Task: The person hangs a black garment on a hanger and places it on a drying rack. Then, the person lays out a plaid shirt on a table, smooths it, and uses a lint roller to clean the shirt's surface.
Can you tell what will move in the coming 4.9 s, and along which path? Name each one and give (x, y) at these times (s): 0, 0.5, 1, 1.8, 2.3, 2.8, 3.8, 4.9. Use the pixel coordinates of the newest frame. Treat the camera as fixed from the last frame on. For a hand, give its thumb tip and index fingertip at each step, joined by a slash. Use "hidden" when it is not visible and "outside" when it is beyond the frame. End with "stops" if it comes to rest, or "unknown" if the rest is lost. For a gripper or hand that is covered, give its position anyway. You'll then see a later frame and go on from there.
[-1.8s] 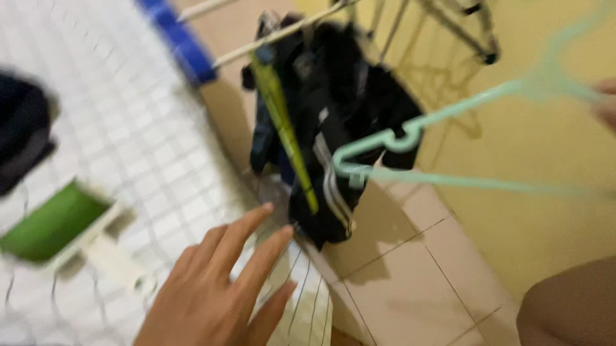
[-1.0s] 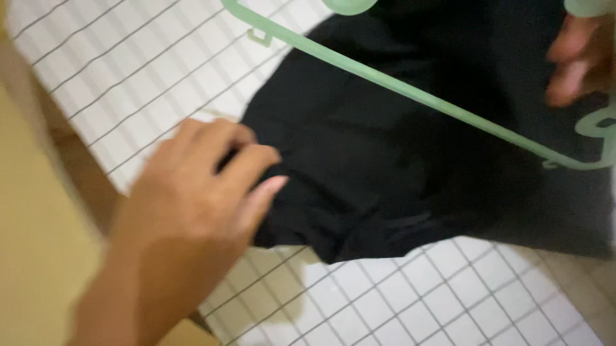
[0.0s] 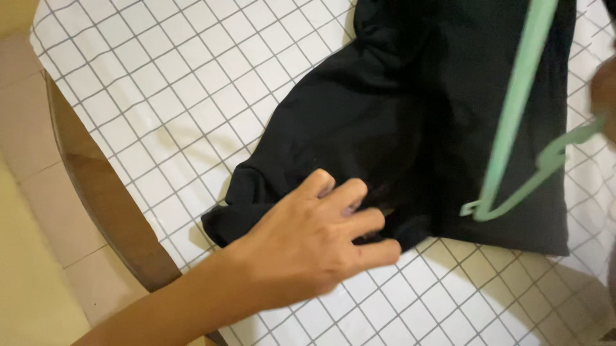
mint green plastic hanger: (525, 77) outside outside outside (327, 4) outside outside outside
black garment: (443, 125) (397, 87) (311, 57) (325, 55) (347, 88) (378, 66) (383, 117) (345, 125)
left hand: (363, 249)/(385, 255) (350, 189)/(364, 184) (268, 212)/(253, 199) (252, 189)/(231, 174) (224, 162)/(201, 144) (231, 134)/(213, 115) (251, 103)/(247, 99) (178, 119)/(186, 123)
right hand: outside outside/(468, 6) outside outside/(392, 27) (410, 4)/(373, 21) outside (305, 11)/outside (236, 117)/(222, 115)

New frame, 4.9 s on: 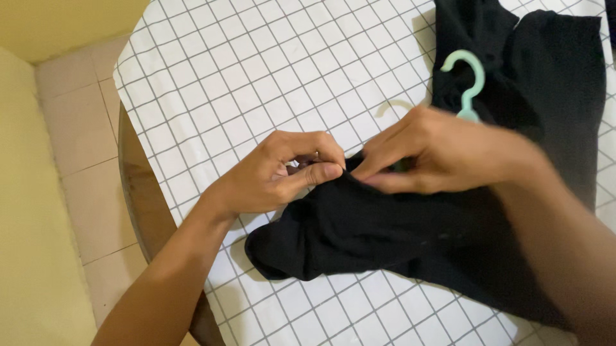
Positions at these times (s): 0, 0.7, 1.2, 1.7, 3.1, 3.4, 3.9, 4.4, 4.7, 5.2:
mint green plastic hanger: (468, 113) (419, 139) (441, 152) (433, 155) (513, 273) outside outside outside outside outside
black garment: (452, 211) (464, 204) (466, 216) (487, 219) (498, 313) (486, 306) outside outside outside outside
left hand: (338, 170)/(336, 173) (330, 192)/(283, 204) (380, 188)/(352, 183) (386, 183)/(362, 178) (358, 242)/(367, 224) (328, 307)/(342, 288) outside outside outside outside
right hand: (373, 180)/(360, 174) (486, 162)/(490, 137) (479, 199)/(484, 168) (533, 213)/(526, 187) outside/(560, 338) outside outside outside unknown

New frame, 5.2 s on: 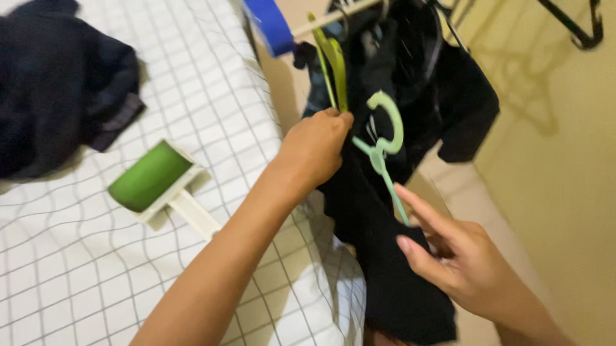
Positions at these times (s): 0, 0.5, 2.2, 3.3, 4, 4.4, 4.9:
mint green plastic hanger: (378, 159) (301, 102) hidden hidden hidden hidden hidden
black garment: (380, 245) (317, 200) hidden hidden hidden hidden hidden
dark blue plaid shirt: (58, 91) (58, 91) (77, 233) outside outside outside outside
left hand: (328, 148)/(342, 130) (290, 137)/(286, 94) unknown
right hand: (402, 250)/(398, 189) (310, 151)/(309, 114) (134, 308)/(111, 281) (130, 344)/(92, 341) outside (179, 341)/(130, 342) outside/(158, 338)

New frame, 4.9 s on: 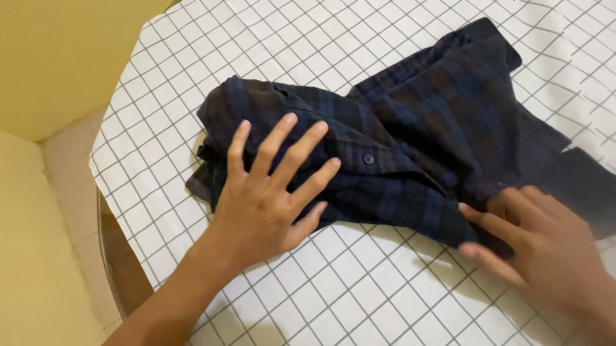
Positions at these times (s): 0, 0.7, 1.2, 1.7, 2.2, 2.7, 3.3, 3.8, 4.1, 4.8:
dark blue plaid shirt: (395, 149) (392, 168) (383, 200) (420, 251) (430, 242) (438, 243) (410, 254) (405, 251) (417, 229) (443, 201)
left hand: (321, 205)/(335, 165) (284, 184)/(311, 144) (285, 264)/(278, 202) (367, 147)/(353, 140) (359, 153)/(355, 147) (346, 154)/(343, 147) (369, 171)/(370, 150) (353, 182)/(340, 162) (372, 184)/(371, 148) (365, 194)/(379, 146)
right hand: (467, 248)/(476, 218) (444, 248)/(443, 218) (436, 284)/(446, 265) (373, 225)/(398, 213) (368, 216)/(385, 212) (359, 211)/(373, 209) (369, 224)/(370, 200) (374, 230)/(358, 190) (414, 251)/(398, 198) (446, 216)/(429, 162)

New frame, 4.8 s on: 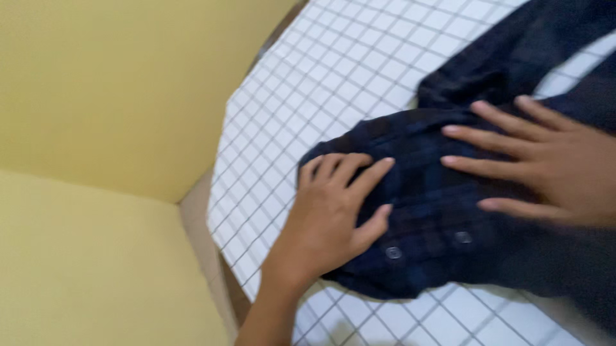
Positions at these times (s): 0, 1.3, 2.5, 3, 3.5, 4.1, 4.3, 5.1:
dark blue plaid shirt: (472, 197) (464, 181) (454, 198) (461, 192) (457, 199) (438, 216) (436, 213) (442, 204)
left hand: (386, 210)/(386, 160) (389, 199)/(377, 175) (408, 244)/(390, 151) (372, 261)/(387, 166) (342, 273)/(345, 181) (427, 155)/(423, 126) (432, 158)/(426, 118) (394, 107)/(381, 98)
right hand: (485, 209)/(446, 160) (433, 237)/(400, 195) (430, 218)/(403, 161) (465, 223)/(422, 172) (572, 149)/(542, 84) (514, 110)/(517, 76) (553, 75)/(581, 63) outside

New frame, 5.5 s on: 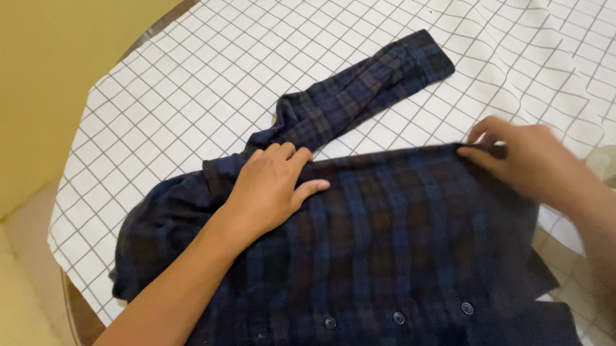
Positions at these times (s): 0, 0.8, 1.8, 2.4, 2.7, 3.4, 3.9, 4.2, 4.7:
dark blue plaid shirt: (346, 245) (345, 235) (330, 223) (327, 226) (327, 223) (330, 227) (333, 226) (342, 237) (350, 232)
left hand: (329, 179)/(310, 155) (231, 169)/(222, 155) (183, 119)/(161, 140) (194, 144)/(166, 118) (185, 132)/(170, 112) (138, 87)/(123, 98) (160, 193)/(132, 181) (198, 293)/(194, 258) (316, 207)/(314, 177)
right hand: (466, 152)/(475, 144) (401, 84)/(384, 54) (360, 54)/(365, 44) (372, 55)/(355, 30) (371, 61)/(340, 44) (428, 62)/(437, 38) (480, 93)/(481, 82) (518, 207)/(483, 187) (451, 206)/(434, 178)

